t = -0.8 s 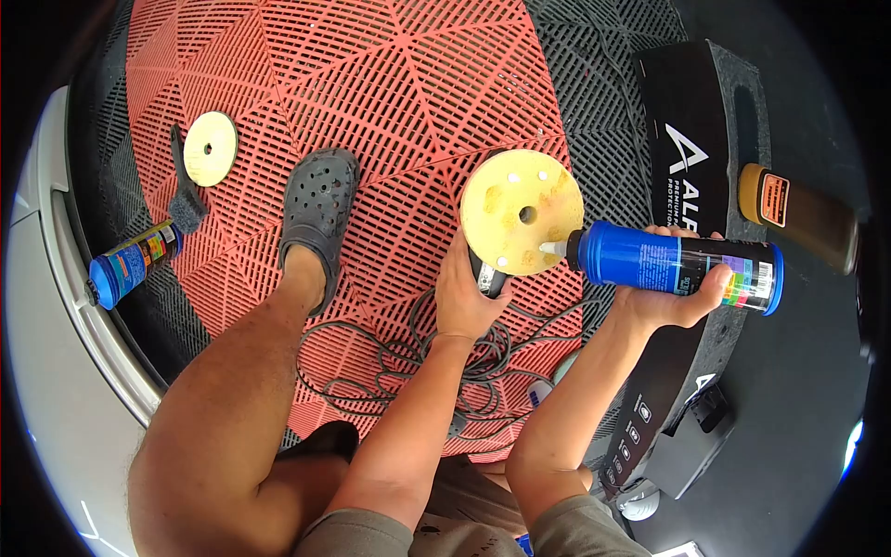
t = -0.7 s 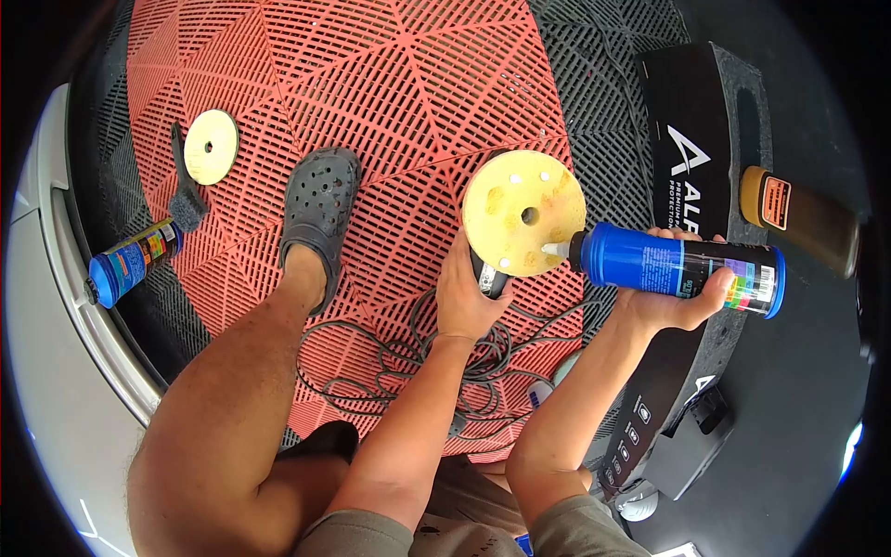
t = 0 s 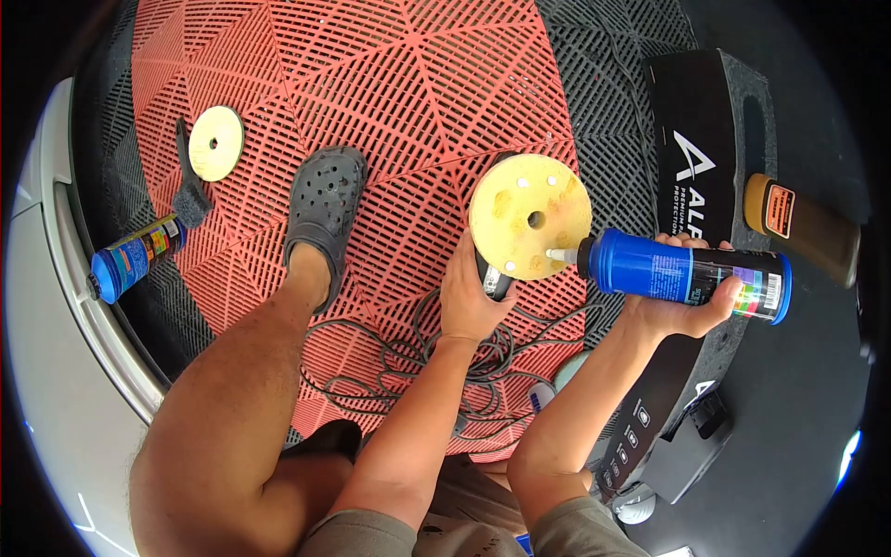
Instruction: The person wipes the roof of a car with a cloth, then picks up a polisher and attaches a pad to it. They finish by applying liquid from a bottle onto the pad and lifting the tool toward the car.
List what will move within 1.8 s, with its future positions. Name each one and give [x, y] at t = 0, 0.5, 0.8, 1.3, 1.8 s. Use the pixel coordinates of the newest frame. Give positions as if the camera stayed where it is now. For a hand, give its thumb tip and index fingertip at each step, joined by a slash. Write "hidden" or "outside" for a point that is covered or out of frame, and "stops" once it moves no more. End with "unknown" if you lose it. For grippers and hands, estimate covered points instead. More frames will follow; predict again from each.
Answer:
black polisher with yellow foam pad: [524, 228] [523, 228] [522, 236] [485, 225] hidden
blue polish bottle with black label and nozzle: [685, 273] [710, 319] [642, 300] [613, 242] [613, 242]
right hand: [738, 283]/[723, 234] [731, 299]/[736, 283] [637, 292]/[659, 260] [662, 267]/[683, 222] unknown

